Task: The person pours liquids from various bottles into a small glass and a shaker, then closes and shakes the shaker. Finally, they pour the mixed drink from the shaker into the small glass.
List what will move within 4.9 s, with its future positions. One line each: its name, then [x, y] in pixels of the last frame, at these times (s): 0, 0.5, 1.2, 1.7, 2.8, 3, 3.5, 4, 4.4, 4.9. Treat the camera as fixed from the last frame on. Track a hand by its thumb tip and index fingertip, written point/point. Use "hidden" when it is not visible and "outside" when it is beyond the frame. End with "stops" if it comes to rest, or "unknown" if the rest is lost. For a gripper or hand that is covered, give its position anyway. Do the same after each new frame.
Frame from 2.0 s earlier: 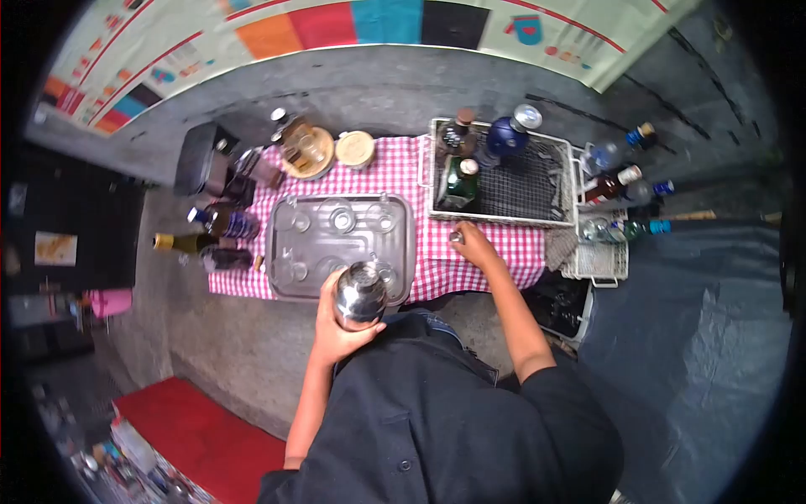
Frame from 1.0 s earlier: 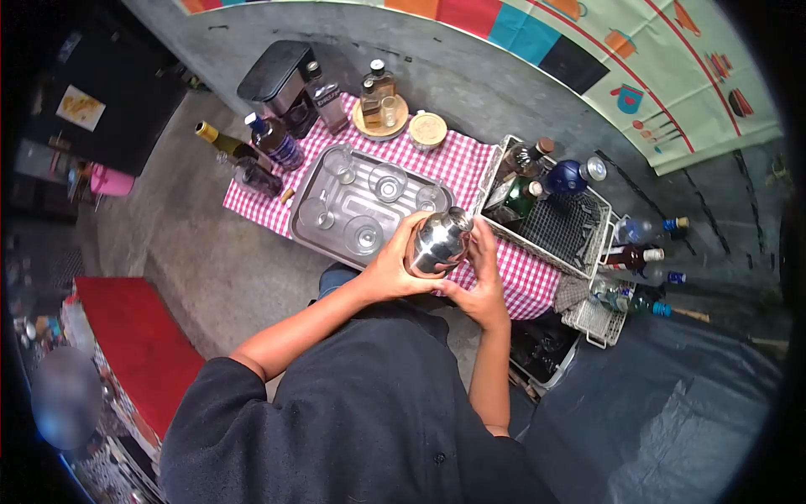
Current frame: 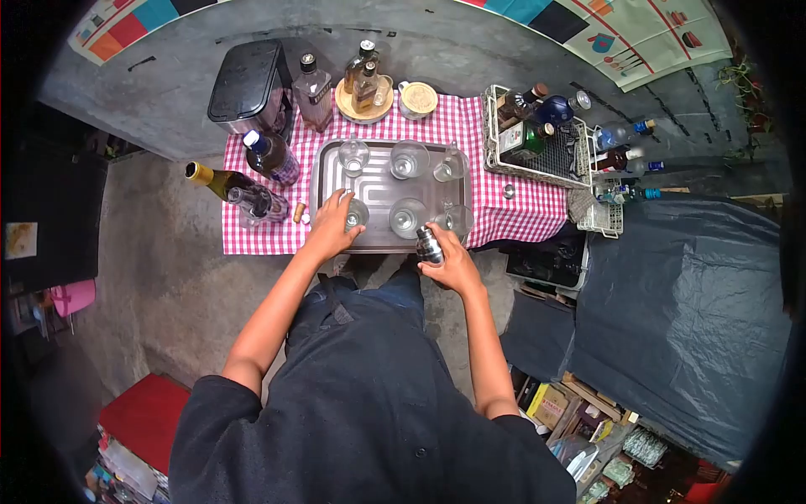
stainless steel cocktail shaker: [432, 249] [431, 248] [432, 246] [436, 243] [440, 239] stops
right hand: [423, 265]/[431, 222] [419, 264]/[425, 220] [422, 260]/[427, 215] [425, 260]/[429, 214] [429, 254]/[432, 209] stops

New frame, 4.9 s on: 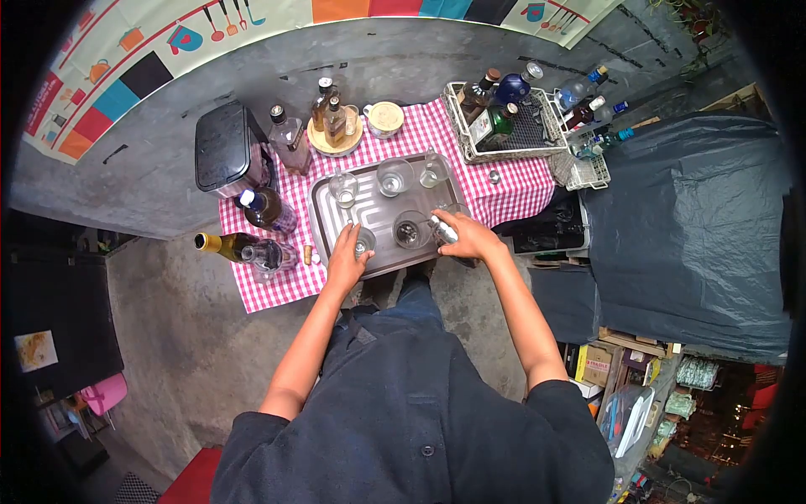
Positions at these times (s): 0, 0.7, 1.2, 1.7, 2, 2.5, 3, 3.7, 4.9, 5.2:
stainless steel cocktail shaker: [450, 236] [449, 237] [448, 239] [448, 240] [446, 242] [443, 244] [440, 246] stops
right hand: [443, 252]/[434, 210] [443, 254]/[434, 212] [443, 255]/[433, 214] [441, 258]/[431, 217] [439, 259]/[428, 218] [436, 262]/[425, 222] [434, 262]/[422, 223] [433, 262]/[424, 225] [428, 255]/[430, 225] [425, 253]/[430, 227]

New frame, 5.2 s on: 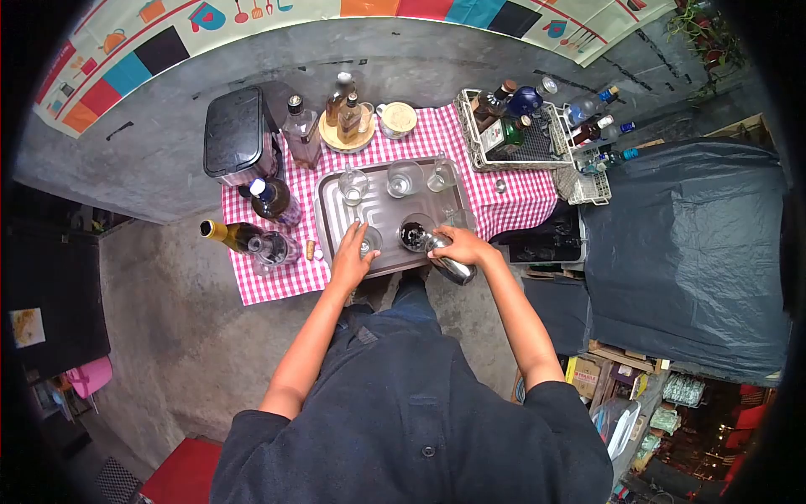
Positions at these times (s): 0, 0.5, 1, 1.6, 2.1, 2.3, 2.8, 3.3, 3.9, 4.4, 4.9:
right hand: [431, 257]/[436, 231] [431, 243]/[431, 233] [436, 231]/[430, 238] [434, 229]/[431, 237] [433, 225]/[425, 245] [433, 224]/[425, 244] [432, 227]/[425, 245] [433, 227]/[428, 246] [432, 229]/[427, 241] [431, 227]/[424, 240] [431, 226]/[423, 233]

